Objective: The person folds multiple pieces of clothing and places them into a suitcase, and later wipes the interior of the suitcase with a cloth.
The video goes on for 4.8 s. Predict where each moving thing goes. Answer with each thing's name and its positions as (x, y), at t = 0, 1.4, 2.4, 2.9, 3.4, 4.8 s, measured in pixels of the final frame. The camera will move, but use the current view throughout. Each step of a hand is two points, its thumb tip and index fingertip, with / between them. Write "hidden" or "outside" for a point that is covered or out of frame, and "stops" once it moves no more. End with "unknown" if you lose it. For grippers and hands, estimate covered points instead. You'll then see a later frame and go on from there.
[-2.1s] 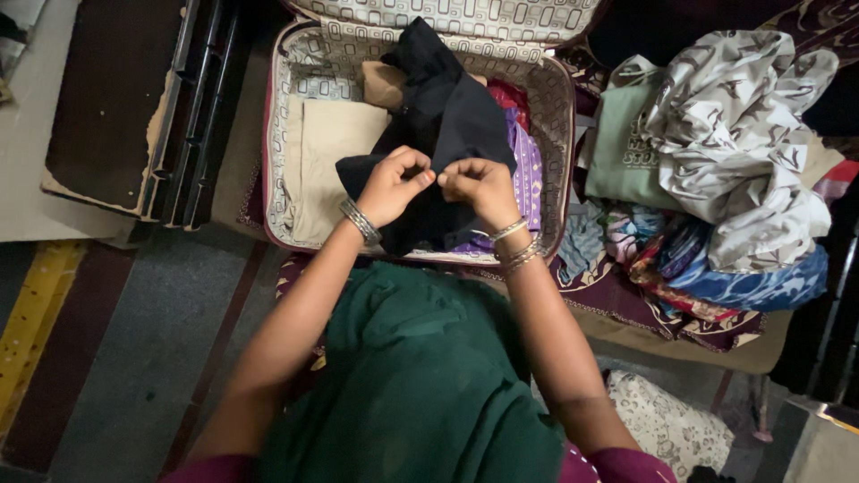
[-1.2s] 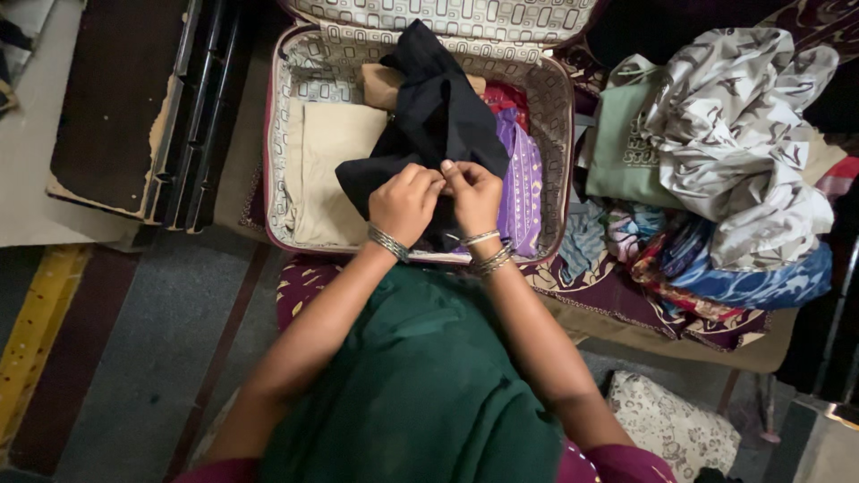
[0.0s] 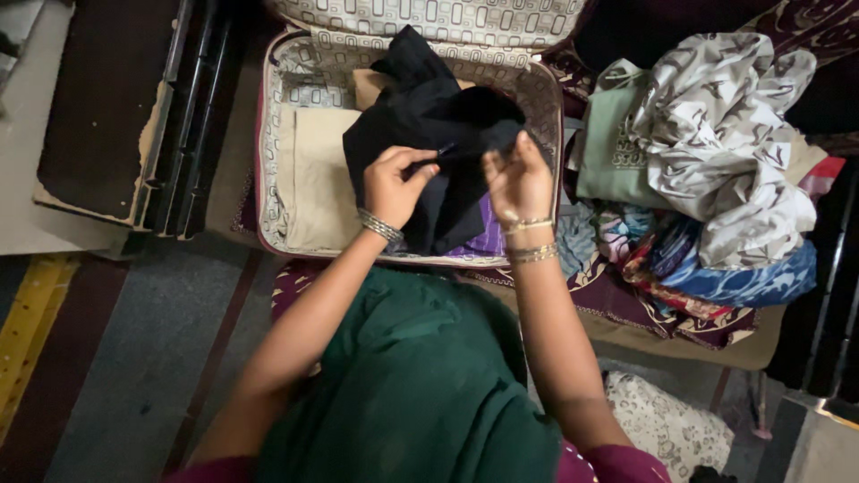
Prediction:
black garment: (429, 134) (433, 129) (458, 138) (453, 179) (493, 117) outside
left hand: (437, 169)/(434, 149) (439, 189)/(433, 184) (407, 255)/(405, 231) (354, 240)/(351, 230) (363, 227)/(351, 194) (683, 172)/(684, 167)
right hand: (525, 132)/(520, 135) (444, 168)/(450, 176) (584, 79)/(574, 73) (472, 230)/(475, 232) (443, 271)/(451, 268) (828, 219)/(814, 214)

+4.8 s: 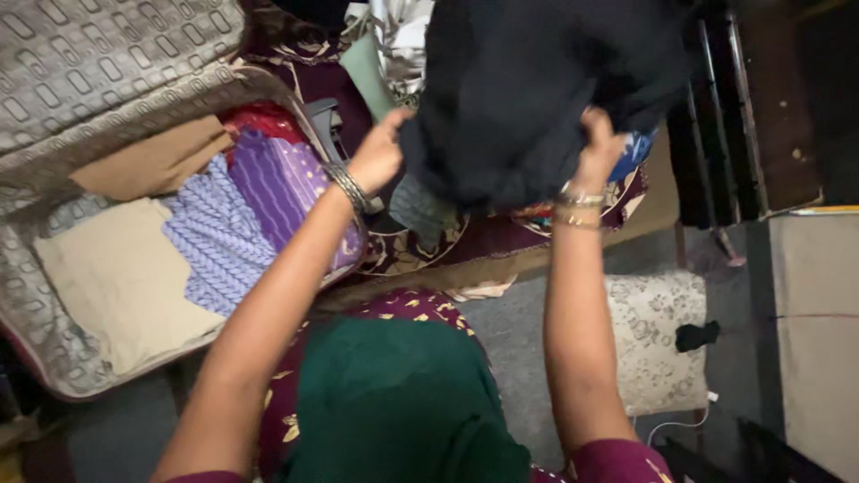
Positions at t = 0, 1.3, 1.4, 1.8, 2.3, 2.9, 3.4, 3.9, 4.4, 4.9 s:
black garment: (537, 94) hidden hidden hidden hidden hidden (563, 18) stops
beige shorts: (123, 282) (123, 282) (123, 282) (147, 278) (145, 278) (138, 353) (203, 330) outside (225, 263) (179, 316)
left hand: (422, 138)/(430, 123) (268, 336)/(256, 330) (268, 337)/(244, 333) (219, 314)/(190, 311) (229, 320)/(201, 308) (230, 312)/(180, 290) (192, 299)/(203, 289) outside (228, 344)/(207, 331) (185, 300)/(174, 294)
right hand: (591, 112)/(583, 107) (328, 268)/(323, 259) (309, 266)/(302, 258) (229, 224)/(218, 216) (196, 224)/(182, 205) (270, 359)/(275, 350) (287, 290)/(296, 267) (101, 72)/(104, 47) (345, 291)/(355, 276) (288, 476)/(284, 456)

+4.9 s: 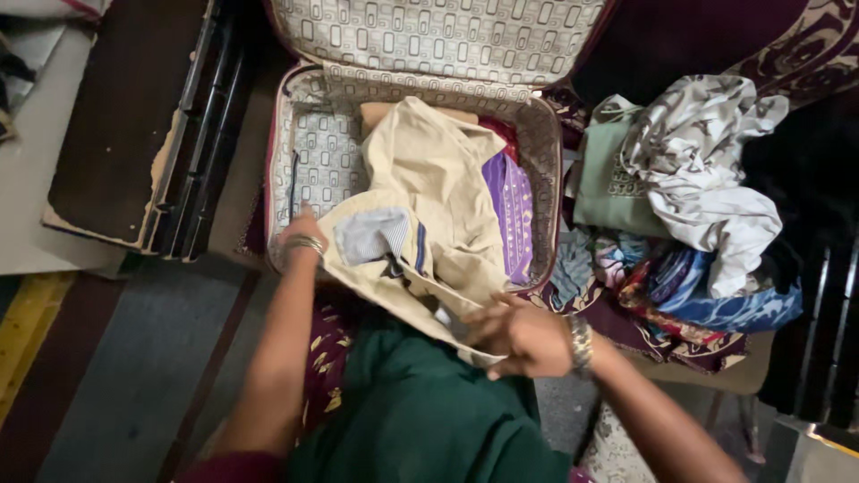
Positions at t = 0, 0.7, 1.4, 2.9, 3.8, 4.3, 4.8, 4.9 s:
beige shorts: (423, 221) (462, 20) (429, 208) (450, 184) (429, 218) (434, 212) (380, 201) (383, 214)
left hand: (322, 226)/(311, 217) outside (301, 204)/(315, 200) (435, 202)/(479, 146) (479, 345)/(484, 341) (416, 270)/(431, 252) (350, 166)/(373, 158) (350, 167)/(371, 158)
right hand: (488, 384)/(485, 368) (757, 48)/(774, 40) (523, 275)/(537, 247) (469, 222)/(460, 208) (456, 216)/(446, 214) (433, 214)/(423, 194) (364, 324)/(334, 273) (419, 262)/(397, 238)

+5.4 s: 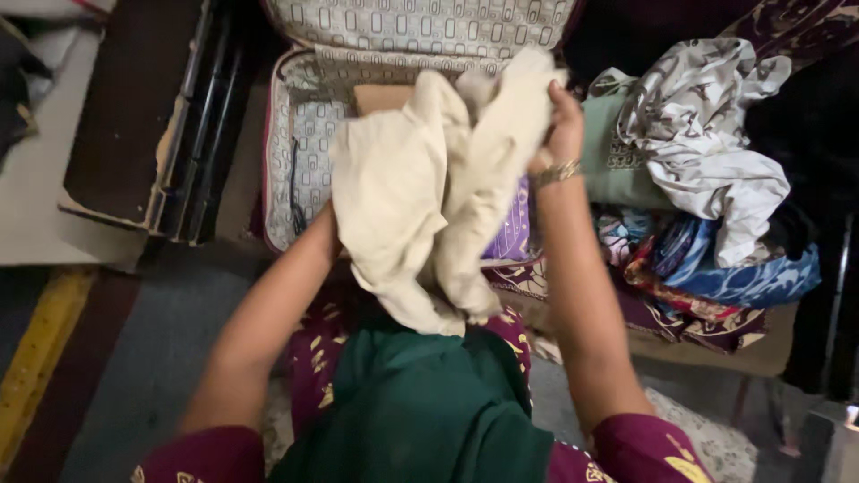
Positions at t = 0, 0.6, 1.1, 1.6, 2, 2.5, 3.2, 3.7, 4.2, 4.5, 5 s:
beige shorts: (429, 195) (451, 150) (438, 220) (492, 157) (790, 257) (771, 170) (742, 168) stops
lavender leaf-patterned shirt: (392, 183) (392, 183) (392, 183) (392, 183) (392, 183) (392, 183) (392, 183) (392, 183) (411, 186) (409, 172) (398, 171)
left hand: (396, 155)/(416, 144) (385, 175)/(400, 161) (426, 206)/(445, 198) (488, 222)/(505, 206) (655, 270)/(675, 260) (644, 200)/(655, 172) (513, 226)/(512, 191) (443, 280)/(437, 270) (418, 252)/(417, 247) (395, 243)/(390, 228) (353, 213)/(345, 206)
right hand: (558, 83)/(540, 89) (332, 239)/(300, 207) (468, 172)/(462, 98) (444, 287)/(510, 206) (699, 212)/(679, 189) (709, 206)/(739, 178) (567, 242)/(575, 226) (480, 237)/(476, 224) (441, 199)/(443, 196) (433, 228)/(427, 228) (452, 222)/(451, 214)

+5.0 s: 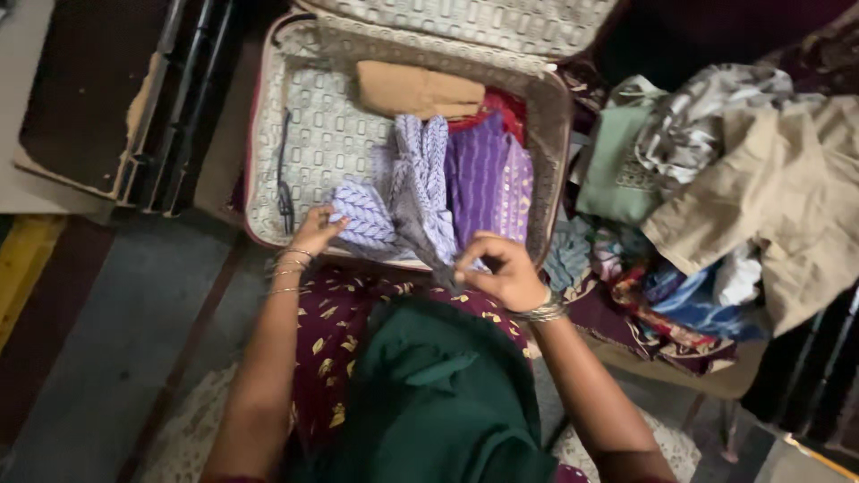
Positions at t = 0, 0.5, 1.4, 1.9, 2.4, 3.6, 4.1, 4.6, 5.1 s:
lavender leaf-patterned shirt: (407, 201) (499, 77) (544, 217) (513, 244) (489, 250) (525, 125) (463, 180) (416, 237) (441, 175)
left hand: (348, 220)/(339, 209) (256, 9)/(266, 9) (448, 236)/(465, 210) (479, 254)/(464, 199) (425, 207)/(419, 174) (361, 176)/(360, 172) (298, 89)/(314, 53) (307, 242)/(298, 240) (442, 208)/(453, 171)
right hand: (459, 272)/(461, 264) outside (547, 220)/(577, 168) (502, 236)/(501, 200) (486, 236)/(461, 227) (535, 245)/(537, 253) (605, 203)/(611, 201) (464, 309)/(476, 286) (439, 227)/(438, 214)

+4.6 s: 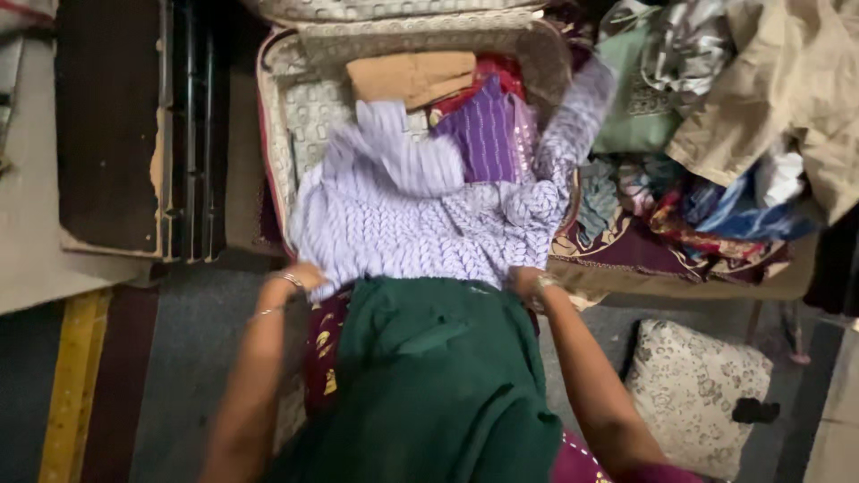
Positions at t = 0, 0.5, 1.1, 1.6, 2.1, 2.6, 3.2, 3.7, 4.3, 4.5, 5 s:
lavender leaf-patterned shirt: (429, 215) (425, 145) (688, 151) (724, 53) outside outside stops
purple striped garment: (481, 131) (481, 131) (481, 131) (481, 131) (481, 131) (481, 131) (485, 102) (449, 49) (439, 99) (409, 82) outside
left hand: (329, 246)/(321, 247) (432, 176)/(434, 135) (527, 220)/(517, 176) (634, 121)/(609, 60) (694, 110)/(716, 54) (556, 136)/(564, 91) (460, 224)/(453, 210) (420, 196)/(411, 201) (374, 158)/(383, 152) (443, 145)/(440, 149) (435, 195)/(433, 177)
right hand: (498, 275)/(505, 250) (442, 197)/(439, 185) (766, 79)/(800, 27) (592, 148)/(610, 140) (845, 74)/outside (605, 143)/(628, 107) (503, 182)/(521, 167) (515, 154)/(501, 157) (538, 151)/(528, 142) (524, 116)/(514, 106) (596, 3)/(592, 4)

